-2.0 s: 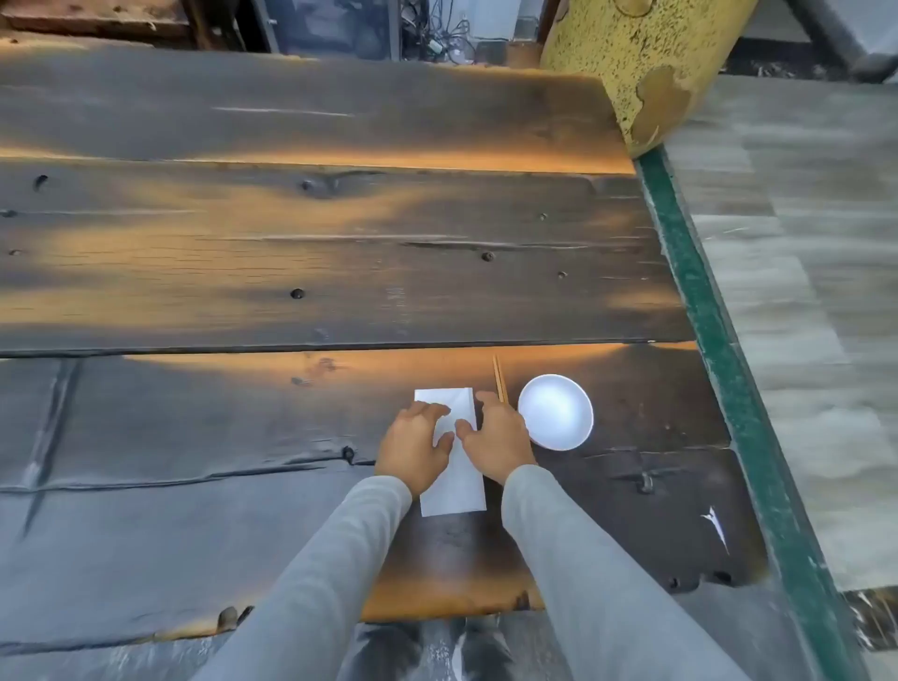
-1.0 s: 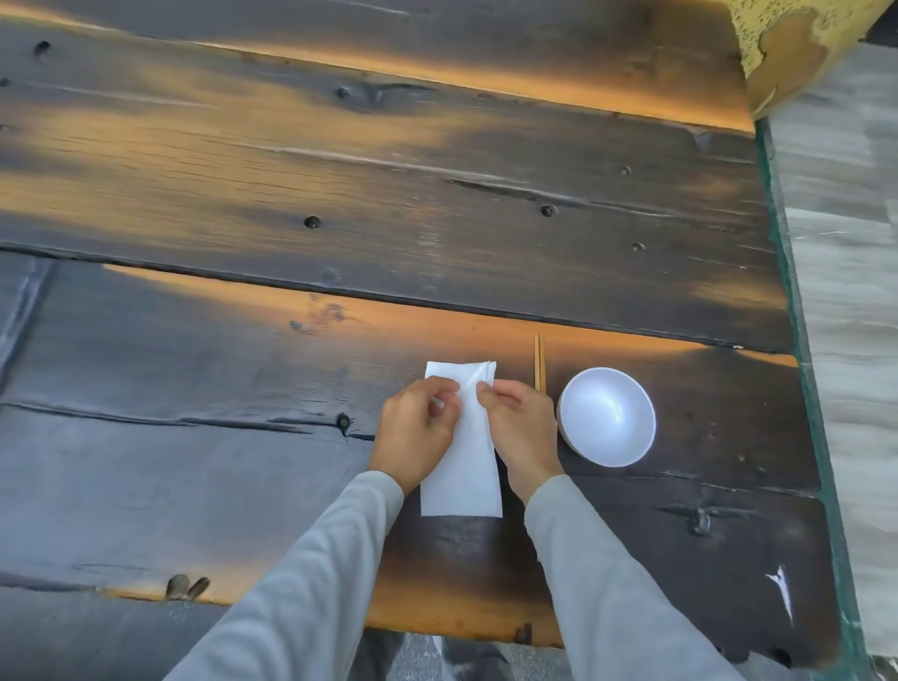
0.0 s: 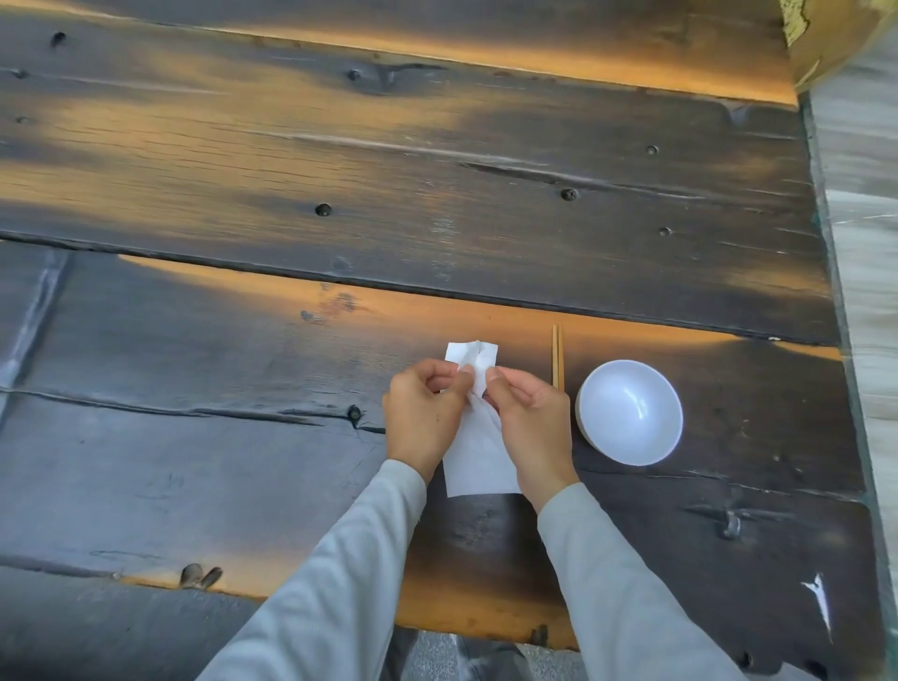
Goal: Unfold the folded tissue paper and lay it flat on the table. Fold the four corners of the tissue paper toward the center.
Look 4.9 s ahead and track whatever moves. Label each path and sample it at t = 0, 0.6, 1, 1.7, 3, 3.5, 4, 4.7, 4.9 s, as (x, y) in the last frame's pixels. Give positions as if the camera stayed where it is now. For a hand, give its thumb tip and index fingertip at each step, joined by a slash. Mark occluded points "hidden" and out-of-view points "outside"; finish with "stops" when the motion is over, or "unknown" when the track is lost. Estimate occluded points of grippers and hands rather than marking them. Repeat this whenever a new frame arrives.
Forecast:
white tissue paper: (477, 421) (455, 419) (433, 420) (436, 416) (425, 418) (437, 420) (437, 419) (443, 414) (441, 409)
left hand: (469, 367)/(467, 379) (395, 374)/(394, 386) (370, 365)/(360, 354) (429, 429)/(412, 370) (421, 450)/(410, 402) (434, 475)/(428, 417) (414, 500)/(419, 475) (431, 519)/(427, 477) (421, 490)/(427, 452)
right hand: (491, 367)/(483, 366) (501, 364)/(495, 369) (507, 366)/(504, 364) (440, 422)/(472, 373) (455, 460)/(498, 403) (456, 477)/(482, 416) (461, 499)/(465, 484) (451, 491)/(454, 496) (449, 469)/(453, 478)

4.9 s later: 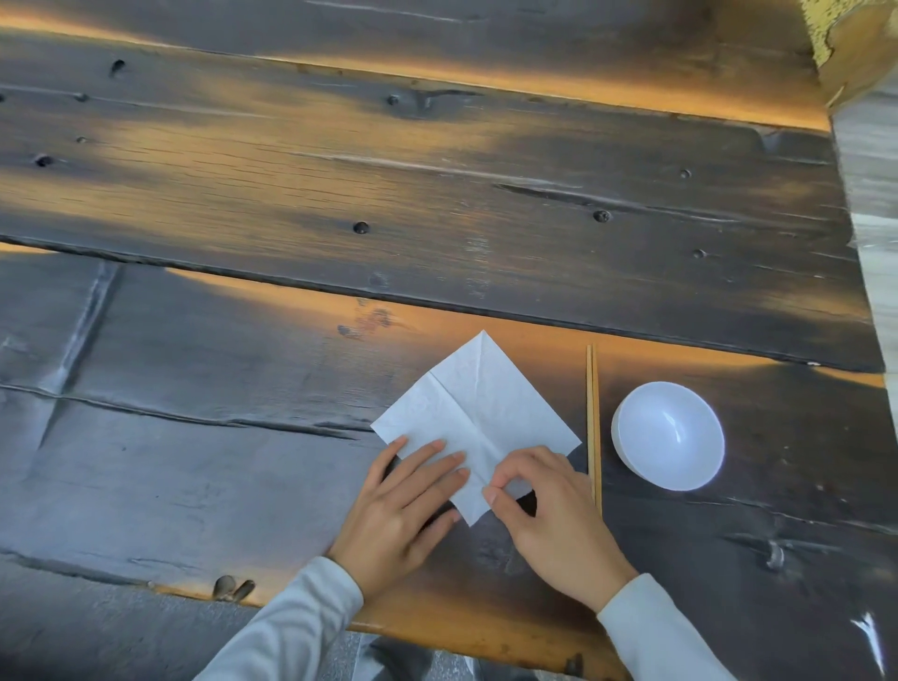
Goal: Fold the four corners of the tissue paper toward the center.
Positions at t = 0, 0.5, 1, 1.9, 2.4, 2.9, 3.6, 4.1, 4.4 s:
white tissue paper: (477, 427) (470, 414) (474, 411) (471, 403) stops
left hand: (456, 509)/(462, 469) (445, 457)/(455, 448) (448, 417)/(429, 443) (432, 401)/(418, 406) (417, 393)/(408, 390) (425, 402)/(411, 398) (418, 397)/(403, 398) stops
right hand: (488, 488)/(492, 497) (472, 511)/(483, 415) (507, 421)/(516, 445) (516, 391)/(517, 412) stops

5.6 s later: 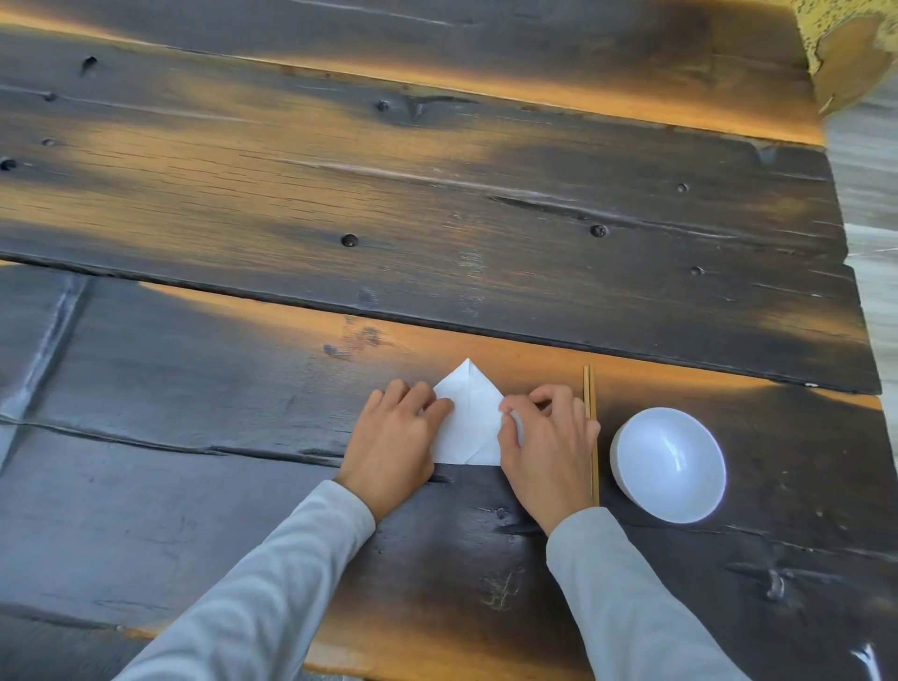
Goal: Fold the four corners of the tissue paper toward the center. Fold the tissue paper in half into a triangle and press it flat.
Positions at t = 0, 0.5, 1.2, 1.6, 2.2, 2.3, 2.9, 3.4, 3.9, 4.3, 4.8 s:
left hand: (400, 450)/(430, 422) (459, 457)/(440, 415) (440, 462)/(442, 406) (443, 451)/(443, 404) (439, 507)/(426, 445) (440, 511)/(425, 446) (437, 510)/(407, 443) (431, 509)/(408, 442) (424, 517)/(395, 444) (416, 519)/(390, 448) (406, 516)/(391, 449)
right hand: (512, 421)/(509, 413) (482, 441)/(508, 416) (491, 453)/(507, 412) (469, 469)/(501, 406) (450, 525)/(494, 456) (456, 521)/(501, 456) (431, 511)/(477, 445) (423, 498)/(471, 438) (467, 504)/(514, 448) (472, 506)/(522, 449) (388, 511)/(439, 445)

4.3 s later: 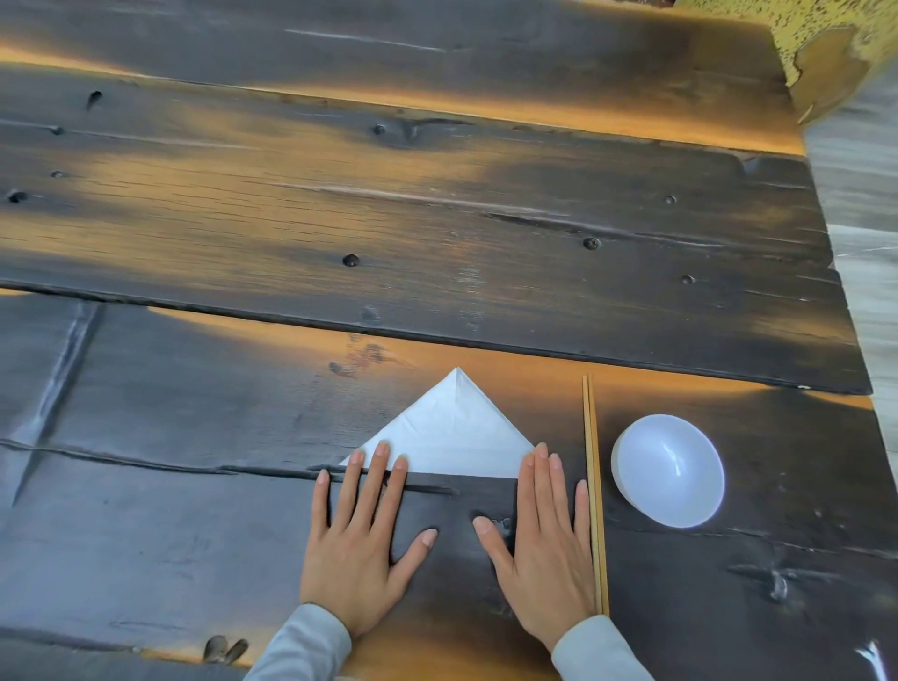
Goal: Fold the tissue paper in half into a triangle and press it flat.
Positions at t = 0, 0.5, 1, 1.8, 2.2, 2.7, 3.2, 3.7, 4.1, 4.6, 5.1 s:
white tissue paper: (455, 433) (455, 431) (456, 435) (456, 434) (459, 439) (462, 453) (478, 485) (477, 491) (486, 481) (485, 462) (478, 461)
left hand: (424, 532)/(396, 462) (414, 530)/(397, 464) (425, 535)/(397, 463) (422, 521)/(378, 456) (454, 510)/(444, 459) (473, 486)/(460, 441) (479, 521)/(487, 460) (452, 596)/(459, 575) (471, 582)/(475, 573) (482, 576)/(473, 496) (464, 470)/(468, 494)
right hand: (478, 518)/(525, 460) (396, 524)/(444, 458) (466, 509)/(515, 455) (483, 512)/(535, 457) (489, 541)/(543, 481) (448, 610)/(502, 544) (469, 615)/(479, 595) (516, 585)/(510, 552) (498, 601)/(497, 540) (482, 523)/(479, 527) (478, 518)/(488, 521)

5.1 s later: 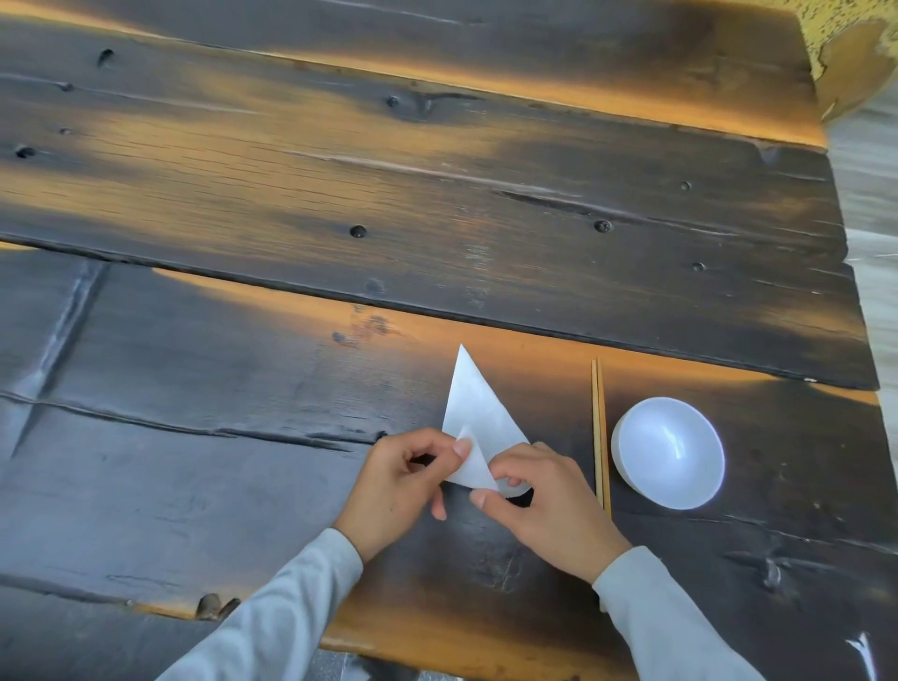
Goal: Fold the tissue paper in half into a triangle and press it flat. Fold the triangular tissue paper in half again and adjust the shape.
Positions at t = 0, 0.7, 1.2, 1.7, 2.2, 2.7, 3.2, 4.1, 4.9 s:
white tissue paper: (478, 433) (475, 423) (471, 415) (468, 420) stops
left hand: (464, 440)/(467, 464) (448, 435)/(443, 439) (443, 413)/(439, 420) (446, 439)/(445, 431) (444, 427)/(434, 438) (445, 424)/(432, 438) (444, 424)/(432, 438) (441, 423)/(430, 439) (436, 427)/(430, 441)
right hand: (476, 489)/(486, 493) (493, 446)/(493, 440) (500, 442)/(501, 442) (512, 433)/(512, 441) (508, 438)/(511, 447) (509, 438)/(512, 445) (506, 440)/(512, 444) (505, 442)/(514, 444) (511, 443)/(518, 438)

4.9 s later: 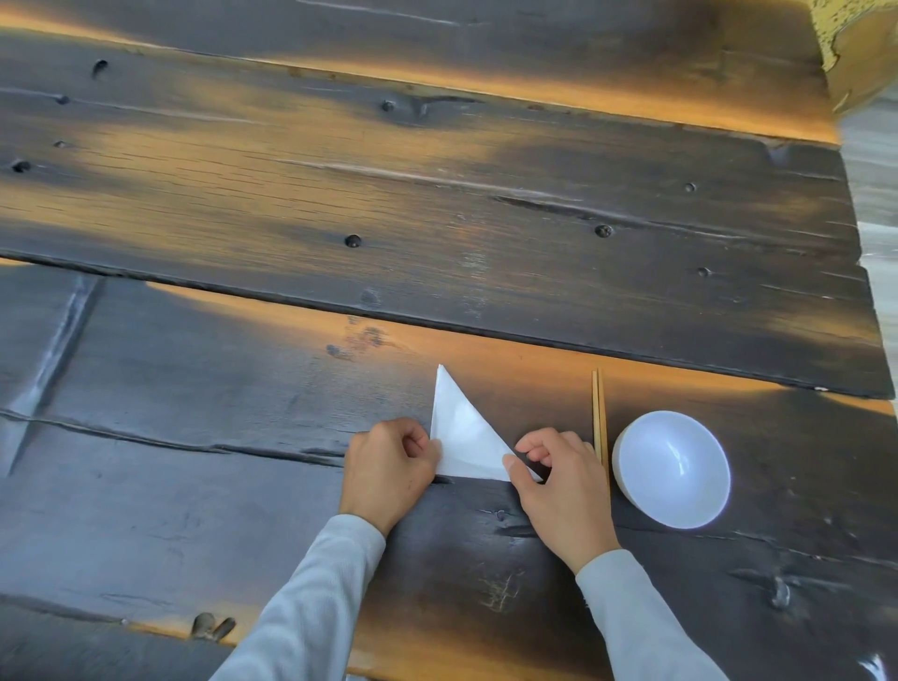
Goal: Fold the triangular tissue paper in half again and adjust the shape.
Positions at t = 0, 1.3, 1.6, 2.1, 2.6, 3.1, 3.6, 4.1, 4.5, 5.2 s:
left hand: (431, 442)/(425, 457) (485, 457)/(456, 400) (473, 448)/(458, 398) (477, 463)/(457, 396) (477, 463)/(456, 396) (477, 464)/(460, 394) (442, 473)/(449, 394) (535, 568)/(513, 488) (485, 544)/(446, 479) (492, 543)/(459, 481)
right hand: (509, 457)/(516, 453) (509, 456)/(517, 456) (509, 456)/(517, 456) (511, 455)/(519, 444) (443, 540)/(486, 472) (472, 536)/(519, 477) (475, 540)/(516, 475) (489, 544)/(510, 485) (487, 534)/(516, 479) (487, 536)/(516, 478)

